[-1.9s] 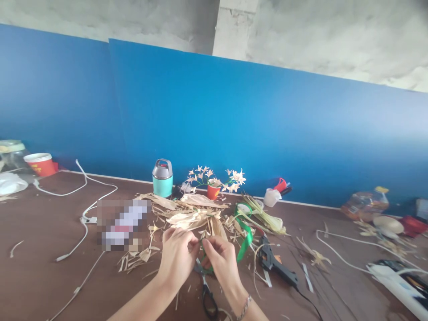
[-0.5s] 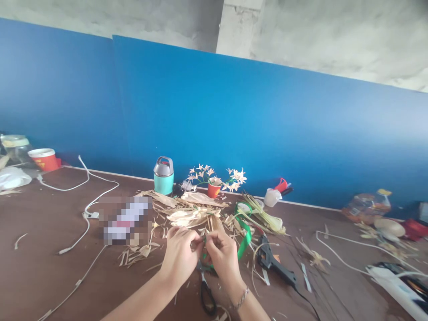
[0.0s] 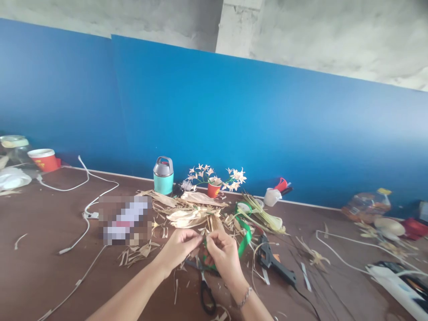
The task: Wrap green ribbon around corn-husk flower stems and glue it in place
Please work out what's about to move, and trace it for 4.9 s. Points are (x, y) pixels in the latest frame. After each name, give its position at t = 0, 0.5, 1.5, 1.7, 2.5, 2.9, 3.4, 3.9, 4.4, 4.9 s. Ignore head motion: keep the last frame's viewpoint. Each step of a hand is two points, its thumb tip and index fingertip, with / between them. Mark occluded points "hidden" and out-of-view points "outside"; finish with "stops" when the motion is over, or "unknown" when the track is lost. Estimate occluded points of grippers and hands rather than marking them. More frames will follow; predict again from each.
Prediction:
corn-husk flower on a thin stem: (200, 247) (197, 255) (194, 259) (193, 259) (196, 254) (199, 252) (201, 253) (200, 254) (197, 258) (196, 263)
left hand: (205, 236)/(201, 253) (200, 244)/(199, 254) (204, 246)/(199, 250) (203, 245)/(200, 250) (200, 243)/(201, 250) (198, 244)/(201, 252) (205, 244)/(207, 256) (204, 242)/(202, 248) (203, 245)/(200, 248) (205, 248)/(201, 250)

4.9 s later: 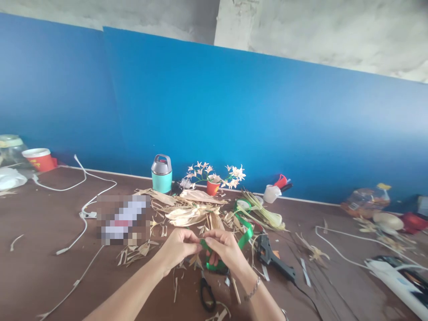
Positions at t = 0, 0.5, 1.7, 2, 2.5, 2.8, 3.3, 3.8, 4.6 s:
right hand: (203, 238)/(202, 241) (201, 238)/(202, 246) (206, 237)/(201, 232) (206, 232)/(203, 236) (209, 232)/(208, 236) (207, 234)/(207, 234) (213, 224)/(212, 240) (212, 226)/(208, 232) (204, 238)/(204, 246)

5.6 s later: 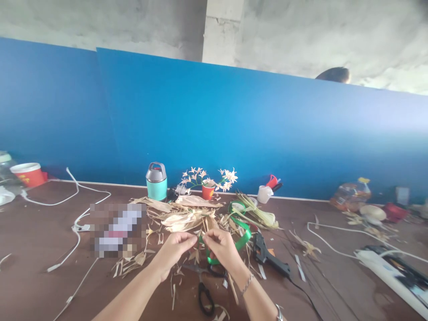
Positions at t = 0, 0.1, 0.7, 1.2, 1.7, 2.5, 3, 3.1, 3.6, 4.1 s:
green satin ribbon: (240, 244) (240, 245) (233, 245) (228, 238) (236, 233) (236, 238) stops
black-handled scissors: (201, 284) (201, 284) (202, 279) (209, 268) (218, 252) (210, 256) (207, 253) stops
corn-husk flower on a thin stem: (195, 254) (196, 254) (188, 236) (186, 230) (187, 229) (194, 243) stops
left hand: (199, 239)/(200, 244) (201, 246)/(201, 247) (190, 230)/(190, 232) (185, 225)/(185, 231) (184, 223)/(182, 224) (194, 236)/(187, 239) (195, 238)/(187, 241) (196, 238)/(188, 241) (193, 237)/(186, 241) (193, 235)/(187, 239)
right hand: (203, 237)/(204, 244) (203, 237)/(203, 243) (216, 298)/(207, 274) (220, 274)/(210, 268) (209, 256)/(208, 248) (200, 263)/(199, 251) (197, 259)/(197, 248) (197, 261)/(197, 248) (195, 260)/(193, 248) (196, 260)/(197, 248)

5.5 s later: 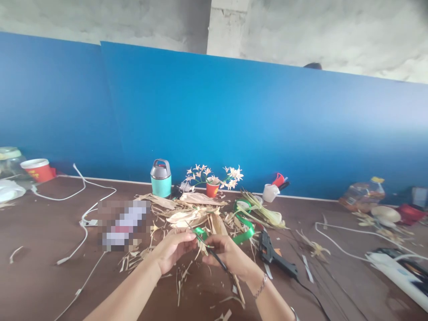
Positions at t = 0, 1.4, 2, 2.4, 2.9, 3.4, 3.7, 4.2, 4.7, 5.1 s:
black-handled scissors: (213, 253) (213, 255) (214, 252) (211, 256) (208, 257) (209, 257) (208, 258) (210, 255) (207, 260) (208, 263)
corn-husk flower on a thin stem: (201, 247) (203, 249) (201, 246) (180, 225) (182, 210) hidden hidden hidden hidden hidden
left hand: (196, 237)/(192, 238) (197, 239)/(192, 242) (194, 235)/(190, 237) (179, 220)/(177, 214) (185, 202)/(182, 205) (205, 192)/(202, 191) (201, 194)/(200, 194) (160, 233)/(161, 233) (159, 229)/(162, 231) (165, 224)/(168, 224)
right hand: (202, 265)/(205, 251) (202, 267)/(205, 252) (203, 257)/(205, 245) (205, 266)/(207, 250) (204, 268)/(206, 257) (203, 268)/(204, 257) (201, 269)/(204, 254) (205, 263)/(208, 252) (203, 274)/(207, 258) (207, 288)/(211, 269)

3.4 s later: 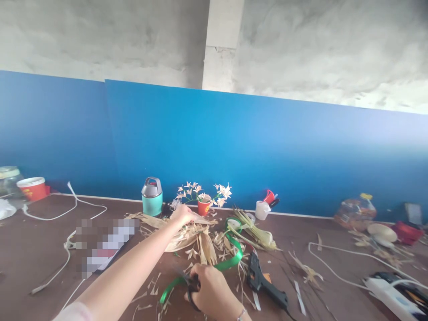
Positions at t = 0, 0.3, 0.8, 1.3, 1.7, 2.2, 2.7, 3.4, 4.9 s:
black-handled scissors: (190, 284) (189, 284) (191, 281) (187, 287) (189, 289) (188, 288) (184, 286) (181, 292) (181, 292)
corn-husk flower on a thin stem: (138, 250) (138, 250) (138, 250) (138, 250) (138, 250) (138, 250) (144, 248) (177, 274) (165, 238)
left hand: (196, 210)/(194, 209) (192, 212)/(191, 212) (145, 255)/(146, 255) (145, 251)/(148, 254) (152, 245)/(156, 245) (135, 241)/(140, 237) (139, 247)/(146, 243) (172, 266)/(176, 262) (170, 241)/(171, 243)
right hand: (189, 298)/(191, 283) (186, 298)/(191, 280) (192, 291)/(195, 278) (189, 305)/(194, 285) outside/(197, 299) outside/(197, 303) (198, 312)/(195, 296) (180, 285)/(180, 291) (214, 266)/(210, 272)

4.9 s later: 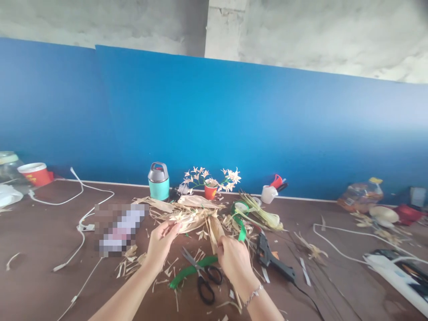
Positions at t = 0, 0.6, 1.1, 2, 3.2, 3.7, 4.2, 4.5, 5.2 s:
corn-husk flower on a thin stem: (177, 222) (181, 224) stops
left hand: (181, 224)/(181, 225) (184, 228)/(185, 231) (186, 229)/(185, 234) (189, 234)/(183, 241) (189, 234)/(185, 238) stops
right hand: (223, 245)/(219, 250) (218, 242)/(213, 244) (224, 233)/(219, 233) (278, 218)/(272, 220) unknown

